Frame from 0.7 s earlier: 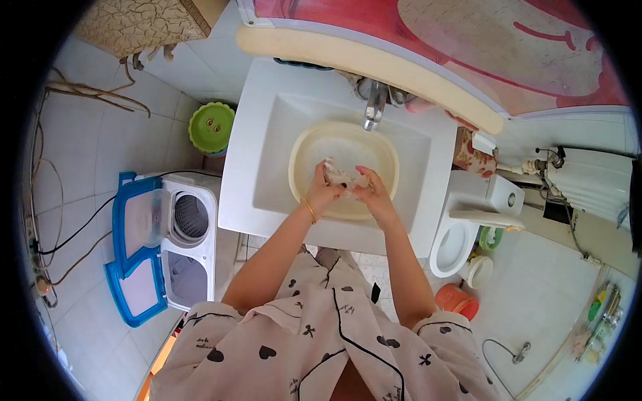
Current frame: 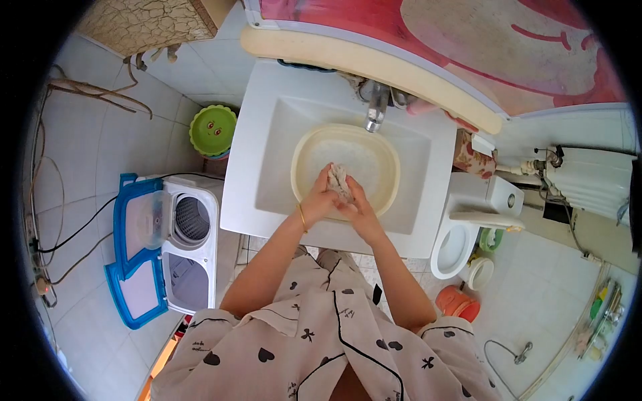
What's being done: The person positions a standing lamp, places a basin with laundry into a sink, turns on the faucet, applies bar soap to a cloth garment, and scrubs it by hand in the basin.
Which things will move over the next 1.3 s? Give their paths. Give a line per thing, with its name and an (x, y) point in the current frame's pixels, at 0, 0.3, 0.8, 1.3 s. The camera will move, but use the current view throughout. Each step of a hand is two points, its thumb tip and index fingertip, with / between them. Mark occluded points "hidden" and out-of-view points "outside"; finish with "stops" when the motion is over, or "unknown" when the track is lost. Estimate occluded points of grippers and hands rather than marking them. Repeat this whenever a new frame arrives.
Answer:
small white patterned cloth garment: (339, 182) (315, 173) (263, 158) (244, 151)
left hand: (336, 193)/(334, 163) (309, 187)/(304, 159) (261, 175)/(252, 163) (250, 168)/(237, 165)
right hand: (338, 204)/(346, 178) (322, 190)/(325, 163) (279, 151)/(270, 136) (260, 138)/(251, 131)

